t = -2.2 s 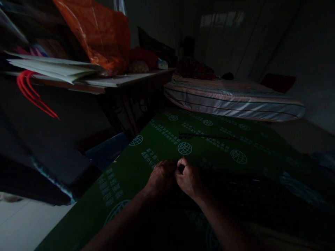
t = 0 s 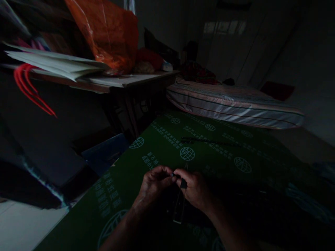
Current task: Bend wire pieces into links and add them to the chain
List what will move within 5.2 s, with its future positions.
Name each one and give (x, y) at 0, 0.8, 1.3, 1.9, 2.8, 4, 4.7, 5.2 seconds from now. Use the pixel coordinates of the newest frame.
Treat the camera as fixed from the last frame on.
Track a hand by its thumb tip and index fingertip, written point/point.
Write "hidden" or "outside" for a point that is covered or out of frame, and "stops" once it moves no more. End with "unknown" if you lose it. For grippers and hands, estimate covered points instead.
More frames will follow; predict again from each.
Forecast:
black-handled wire keycap puller: (183, 185) (200, 148) (197, 146) (197, 145) (197, 145) (204, 141) (228, 170) (223, 178)
small black keycap: (173, 175) (196, 144) (194, 143) (194, 142) (194, 142) (194, 142) hidden hidden
left hand: (177, 178)/(173, 175) (167, 168)/(165, 169) (167, 169)/(166, 170) (167, 169)/(166, 170) (168, 168)/(167, 170) (168, 168)/(167, 169) stops
right hand: (176, 181)/(170, 177) (197, 148)/(194, 145) (195, 145)/(193, 143) (195, 145)/(193, 143) (195, 145)/(193, 142) (197, 139)/(198, 136) (214, 164)/(215, 167) (210, 173)/(210, 177)

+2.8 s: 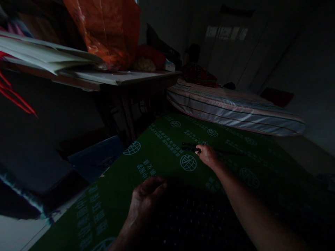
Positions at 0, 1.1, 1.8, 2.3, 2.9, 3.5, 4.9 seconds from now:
black-handled wire keycap puller: (199, 152) (208, 149) (239, 188) (235, 200) (219, 200) (199, 191) (199, 200)
left hand: (168, 184)/(166, 184) (168, 184)/(166, 183) (168, 185)/(165, 182) (166, 185)/(164, 182) (168, 188)/(166, 186) (168, 188)/(167, 187) (188, 210)/(193, 203)
right hand: (197, 152)/(195, 149) (201, 147)/(201, 143) (224, 181)/(222, 182) (219, 193)/(217, 195) (202, 196)/(206, 204) (188, 194)/(191, 197) (192, 201)/(194, 200)

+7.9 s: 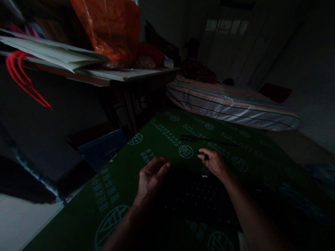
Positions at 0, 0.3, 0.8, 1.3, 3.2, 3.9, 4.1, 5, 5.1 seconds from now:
black-handled wire keycap puller: (206, 158) (204, 149) (201, 145) (200, 144) (209, 142) (223, 162) (222, 164) (202, 175) (202, 175)
small black keycap: (199, 153) (200, 147) (197, 142) (197, 142) (198, 141) hidden hidden hidden hidden
left hand: (171, 164)/(167, 163) (164, 162)/(161, 162) (163, 162)/(161, 163) (163, 162)/(161, 163) (165, 163)/(162, 164) (166, 163)/(163, 162) (166, 164)/(163, 163) stops
right hand: (199, 157)/(196, 153) (200, 149)/(198, 146) (198, 145)/(196, 142) (198, 144)/(196, 141) (202, 139)/(202, 137) (210, 158)/(212, 162) (210, 160)/(211, 164) (191, 173)/(195, 183) (190, 174)/(194, 183)

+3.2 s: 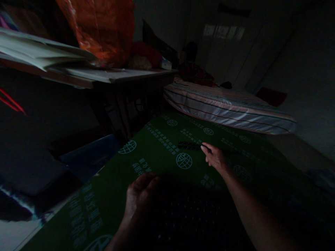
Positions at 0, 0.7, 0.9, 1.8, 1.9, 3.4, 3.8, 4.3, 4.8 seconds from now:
black-handled wire keycap puller: (209, 150) (228, 177) (227, 179) (205, 194) (204, 194) (197, 191) (199, 194) (203, 195) (205, 191)
left hand: (161, 178)/(157, 178) (162, 179)/(158, 177) (162, 179)/(158, 177) (164, 181)/(161, 179) (164, 181)/(161, 179) (185, 200)/(194, 194) (186, 199)/(194, 197) (187, 196)/(190, 195) (188, 195)/(189, 188)
right hand: (202, 147)/(202, 144) (213, 173)/(215, 175) (213, 175)/(214, 178) (191, 192)/(196, 203) (191, 192)/(195, 203) (191, 191)/(189, 190) (194, 194)/(192, 191) (193, 190)/(192, 193) (194, 187)/(190, 189)

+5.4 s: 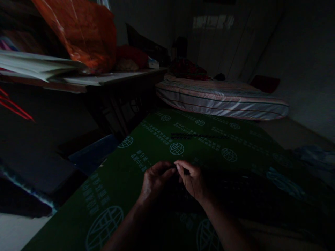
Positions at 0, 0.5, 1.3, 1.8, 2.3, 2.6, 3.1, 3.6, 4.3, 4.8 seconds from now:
black-handled wire keycap puller: (186, 172) (184, 175) (183, 177) (200, 147) (197, 143) stops
small black keycap: (175, 166) (173, 168) (174, 169) (195, 145) (192, 141) stops
left hand: (175, 170)/(172, 167) (174, 171)/(170, 170) (173, 170)/(171, 169) (147, 160)/(146, 160) (150, 162)/(150, 163) stops
right hand: (179, 167)/(173, 164) (176, 173)/(170, 166) (174, 174)/(168, 169) (195, 147)/(193, 144) (193, 143)/(191, 140) (192, 142)/(190, 139) stops

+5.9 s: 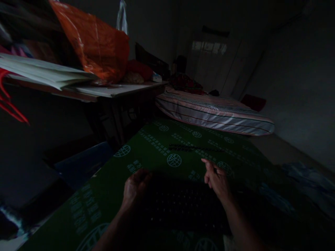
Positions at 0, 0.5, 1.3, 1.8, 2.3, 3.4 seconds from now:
black-handled wire keycap puller: (215, 170) (214, 175) (202, 183) (195, 187) (187, 183) (187, 184)
left hand: (151, 175)/(151, 175) (153, 176)/(152, 176) (153, 176)/(153, 177) (153, 177)/(154, 177) (154, 177)/(155, 178) (178, 191)/(182, 189)
right hand: (207, 163)/(201, 161) (204, 169)/(205, 172) (190, 181)/(190, 188) (185, 186)/(189, 198) (180, 186)/(185, 195) (184, 184)/(183, 180)

